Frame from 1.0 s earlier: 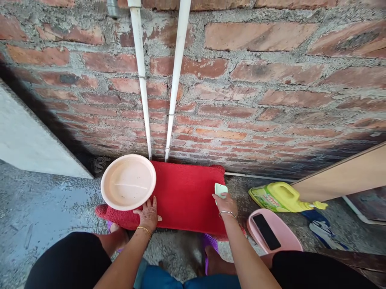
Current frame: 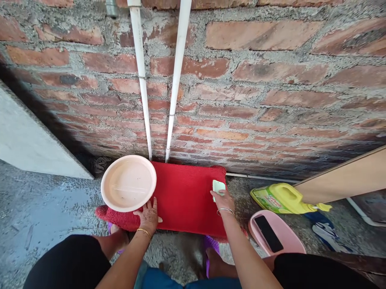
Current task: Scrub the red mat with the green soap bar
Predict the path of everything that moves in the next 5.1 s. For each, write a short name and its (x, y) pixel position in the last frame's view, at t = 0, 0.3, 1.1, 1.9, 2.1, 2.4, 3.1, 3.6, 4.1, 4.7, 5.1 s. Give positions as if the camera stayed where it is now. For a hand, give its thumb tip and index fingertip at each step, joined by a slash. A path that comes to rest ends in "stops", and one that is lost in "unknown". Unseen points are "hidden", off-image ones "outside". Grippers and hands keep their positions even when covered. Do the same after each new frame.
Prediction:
pale green soap bar: (219, 189) (166, 177) (232, 196) (213, 202) (237, 213) (195, 202) (241, 219) (215, 218) (231, 222) (251, 228) (207, 208)
right hand: (210, 190)/(216, 190) (164, 185)/(166, 179) (224, 196)/(229, 199) (209, 209)/(213, 205) (229, 213)/(234, 216) (191, 211)/(195, 206) (231, 220)/(236, 221) (212, 229)/(214, 223) unknown

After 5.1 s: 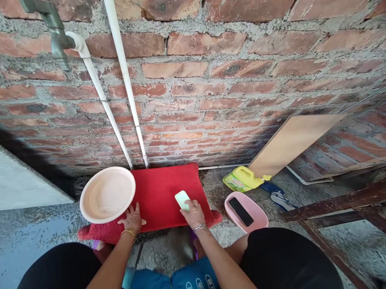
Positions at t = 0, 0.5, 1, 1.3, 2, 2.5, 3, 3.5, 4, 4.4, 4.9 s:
pale green soap bar: (183, 200) (198, 201) (209, 201) (207, 202) (176, 202) (147, 209) (140, 200) (148, 199) (176, 188) (142, 188) (198, 182)
left hand: (142, 220)/(138, 203) (141, 219)/(137, 202) (141, 219)/(137, 203) (141, 220)/(137, 202) (141, 223)/(136, 205) (127, 230)/(124, 220) (129, 230)/(125, 218) (138, 222)/(131, 216) (141, 221)/(133, 214) stops
right hand: (183, 210)/(183, 204) (196, 209)/(198, 204) (206, 205)/(208, 205) (203, 209)/(206, 207) (176, 211)/(177, 207) (151, 220)/(150, 214) (138, 209)/(142, 203) (147, 209)/(149, 202) (174, 194)/(177, 191) (143, 197)/(144, 191) (192, 186)/(197, 186)

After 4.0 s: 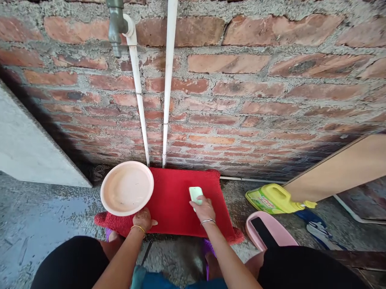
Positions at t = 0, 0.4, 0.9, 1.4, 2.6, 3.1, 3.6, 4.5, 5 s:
pale green soap bar: (196, 195) (159, 188) (221, 194) (158, 183) (241, 202) (205, 185) (174, 171) (198, 172) (168, 176)
right hand: (193, 202)/(197, 199) (159, 198)/(160, 191) (215, 197)/(219, 197) (159, 192)/(159, 186) (235, 199)/(235, 202) unknown

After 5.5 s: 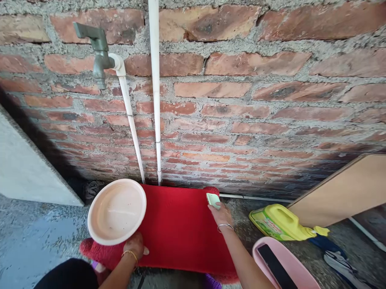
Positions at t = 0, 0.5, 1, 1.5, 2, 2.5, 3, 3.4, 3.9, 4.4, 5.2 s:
pale green soap bar: (213, 200) (156, 184) (209, 188) (153, 199) (160, 200) (217, 207) (157, 196) (205, 199) (160, 207) (218, 219) (206, 223)
right hand: (207, 203)/(211, 201) (158, 189)/(158, 185) (207, 193)/(209, 192) (153, 207)/(154, 202) (159, 210)/(161, 201) (213, 212)/(217, 209) (157, 205)/(158, 199) (203, 207)/(206, 202) (161, 217)/(162, 210) (211, 224)/(214, 221) (204, 234)/(206, 227)

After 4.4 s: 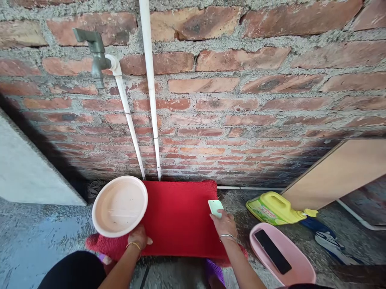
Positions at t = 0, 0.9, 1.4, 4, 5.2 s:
pale green soap bar: (216, 208) (206, 212) (222, 220) (227, 218) (174, 184)
right hand: (210, 213)/(213, 210) (204, 222)/(206, 216) (214, 225)/(216, 221) (220, 222)/(224, 222) (165, 190)/(168, 185)

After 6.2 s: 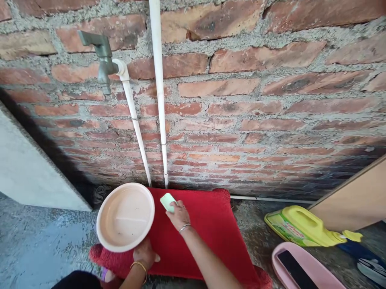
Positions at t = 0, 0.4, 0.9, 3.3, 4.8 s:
pale green soap bar: (168, 202) (184, 204) (176, 204) hidden (173, 237)
left hand: (155, 262)/(150, 245) (154, 261)/(150, 246) (154, 261)/(150, 248) (154, 260)/(150, 248) (147, 266)/(145, 252)
right hand: (170, 212)/(171, 205) (181, 213)/(182, 207) (178, 215)/(178, 207) unknown

